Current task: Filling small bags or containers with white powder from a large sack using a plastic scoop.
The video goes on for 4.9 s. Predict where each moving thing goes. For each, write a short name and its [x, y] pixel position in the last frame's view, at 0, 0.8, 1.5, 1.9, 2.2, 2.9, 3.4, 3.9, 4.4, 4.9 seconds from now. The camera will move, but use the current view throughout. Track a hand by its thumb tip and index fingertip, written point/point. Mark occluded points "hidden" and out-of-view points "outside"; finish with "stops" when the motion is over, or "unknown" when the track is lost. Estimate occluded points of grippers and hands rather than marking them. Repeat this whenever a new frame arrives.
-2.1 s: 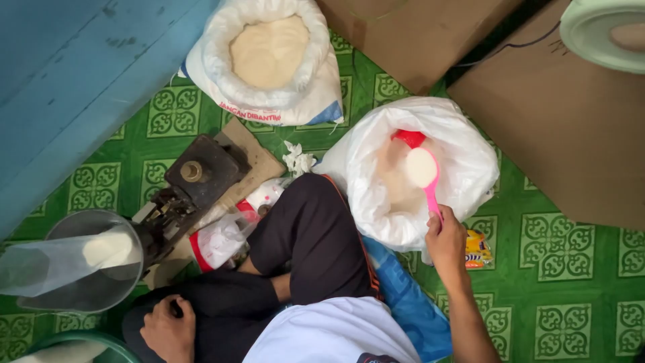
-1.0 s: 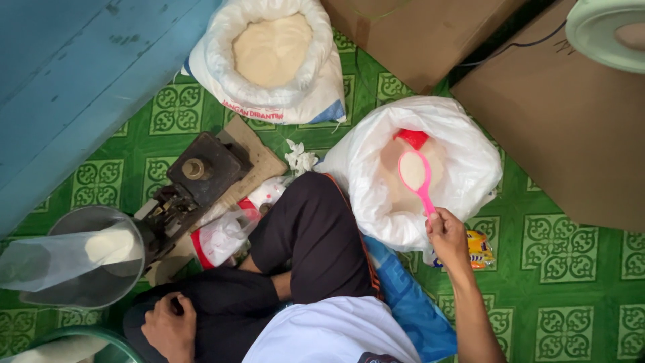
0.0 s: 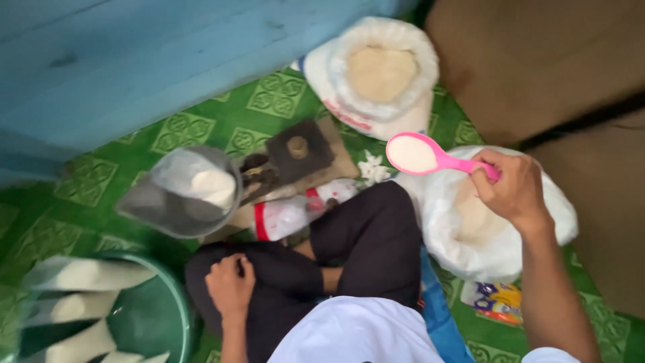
pink plastic scoop: [431, 158] [223, 140] [188, 158] [179, 163] [188, 166] [186, 166] [195, 172] [195, 178] [182, 169] [320, 140]
right hand: [481, 170]/[477, 174] [258, 123]/[255, 117] [208, 134]/[215, 129] [192, 145]/[205, 137] [198, 153]/[206, 135] [202, 155]/[214, 141] [234, 171]/[222, 168] [221, 171]/[219, 168] [204, 160]/[225, 158] [365, 146]/[357, 133]

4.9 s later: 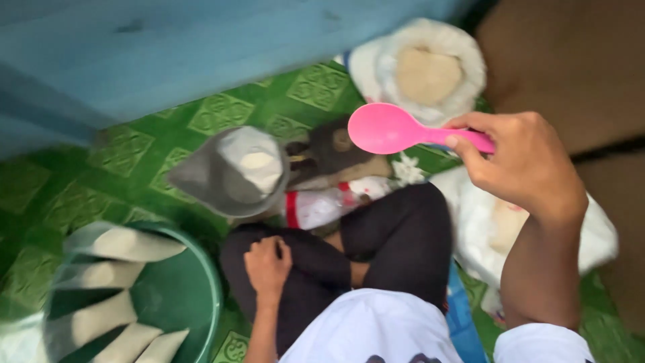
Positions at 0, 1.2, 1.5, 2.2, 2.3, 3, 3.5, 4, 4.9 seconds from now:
pink plastic scoop: [408, 132] [506, 212] [507, 207] [534, 222] [536, 224] [546, 232] [537, 231] [539, 225] [476, 138]
right hand: [459, 142]/[447, 129] [501, 231]/[501, 232] [499, 206]/[499, 220] [542, 254]/[535, 257] [542, 258]/[534, 257] [542, 266]/[537, 261] [542, 265]/[527, 267] [549, 263]/[535, 266] [532, 148]/[532, 155]

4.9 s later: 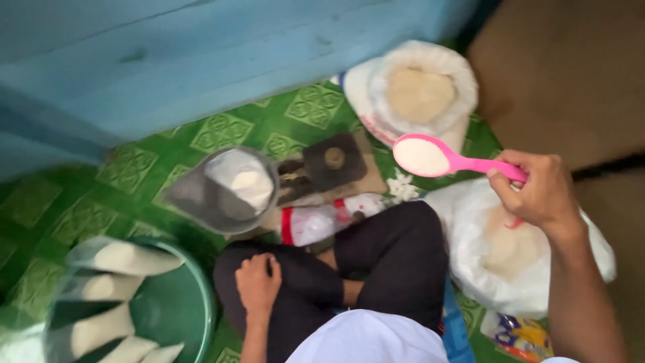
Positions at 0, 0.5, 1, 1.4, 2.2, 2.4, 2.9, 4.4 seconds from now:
pink plastic scoop: [445, 160] [307, 149] [261, 152] [244, 158] [237, 170] [231, 171] [386, 168] [515, 229]
right hand: [497, 171]/[499, 178] [348, 142]/[341, 128] [293, 138]/[288, 128] [269, 143]/[271, 133] [267, 176]/[266, 172] [251, 173]/[259, 160] [430, 182]/[427, 167] [539, 237]/[533, 245]

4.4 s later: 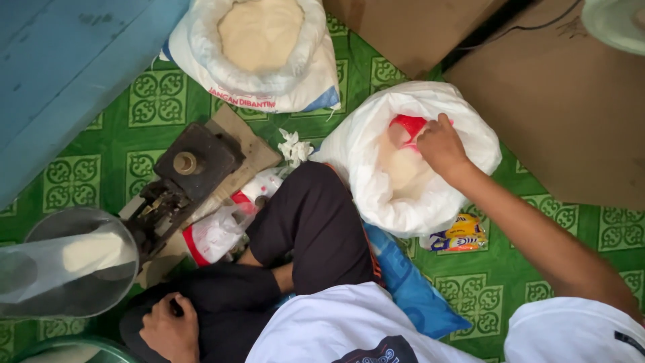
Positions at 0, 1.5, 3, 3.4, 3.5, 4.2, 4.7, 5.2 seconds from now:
pink plastic scoop: [411, 143] [408, 155] [442, 173] [438, 171] [440, 171] [434, 172] [433, 172] [427, 145]
right hand: [434, 142]/[432, 152] [426, 133]/[423, 143] [462, 204]/[457, 202] [455, 205]/[455, 197] [454, 205]/[456, 196] [451, 203]/[440, 200] [452, 203]/[439, 198] [467, 167]/[455, 164]

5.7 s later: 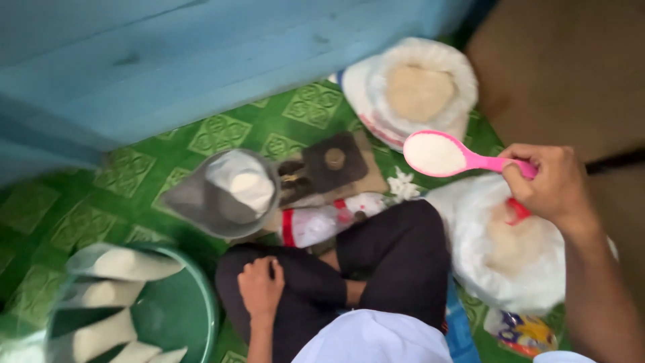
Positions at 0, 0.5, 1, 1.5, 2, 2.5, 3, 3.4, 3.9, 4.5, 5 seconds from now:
pink plastic scoop: [457, 158] [312, 149] [257, 157] [244, 162] [238, 171] [238, 173] [306, 142] [392, 176] [365, 191] [362, 184] [363, 186]
left hand: [274, 263]/[272, 261] [272, 262]/[272, 263] [270, 260]/[270, 264] [269, 260]/[269, 264] [269, 261]/[267, 264] [268, 260]/[268, 264] [267, 262]/[267, 264] [260, 263]/[263, 261] [204, 169]/[198, 143] [250, 170]/[253, 159] [244, 158]/[246, 154]
right hand: [513, 166]/[502, 167] [353, 135]/[353, 142] [285, 137]/[289, 137] [268, 143]/[275, 140] [255, 168]/[272, 166] [262, 170]/[274, 172] [351, 140]/[347, 133] [432, 188]/[425, 183] [397, 203]/[394, 199] [389, 197]/[386, 194] [390, 198]/[386, 196]

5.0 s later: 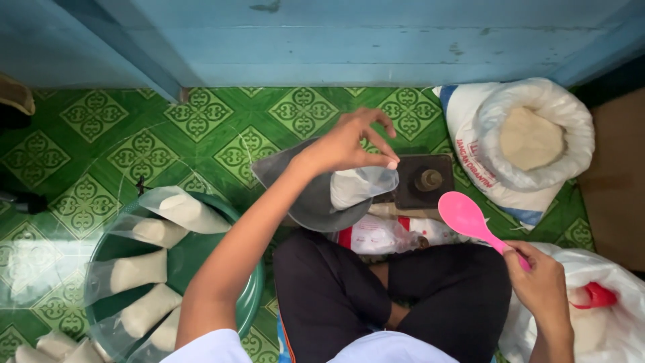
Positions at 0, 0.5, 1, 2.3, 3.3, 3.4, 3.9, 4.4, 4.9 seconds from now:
pink plastic scoop: [477, 226] [479, 230] [479, 230] [481, 233] [483, 236] [484, 237] [488, 241] [506, 255] [574, 303]
left hand: [396, 165]/[394, 161] [371, 173]/[356, 174] [378, 177]/[366, 178] [388, 167]/[406, 156] [382, 180]/[360, 171] [356, 168]/[372, 168] [365, 179]/[365, 166] [367, 179]/[378, 164] [480, 275]/[485, 272]
right hand: [510, 253]/[500, 246] [513, 258]/[504, 250] [513, 258]/[504, 251] [516, 261]/[505, 255] [518, 265]/[508, 258] [519, 266]/[509, 258] [523, 271]/[512, 263] [542, 287]/[531, 275] [597, 344]/[586, 331]

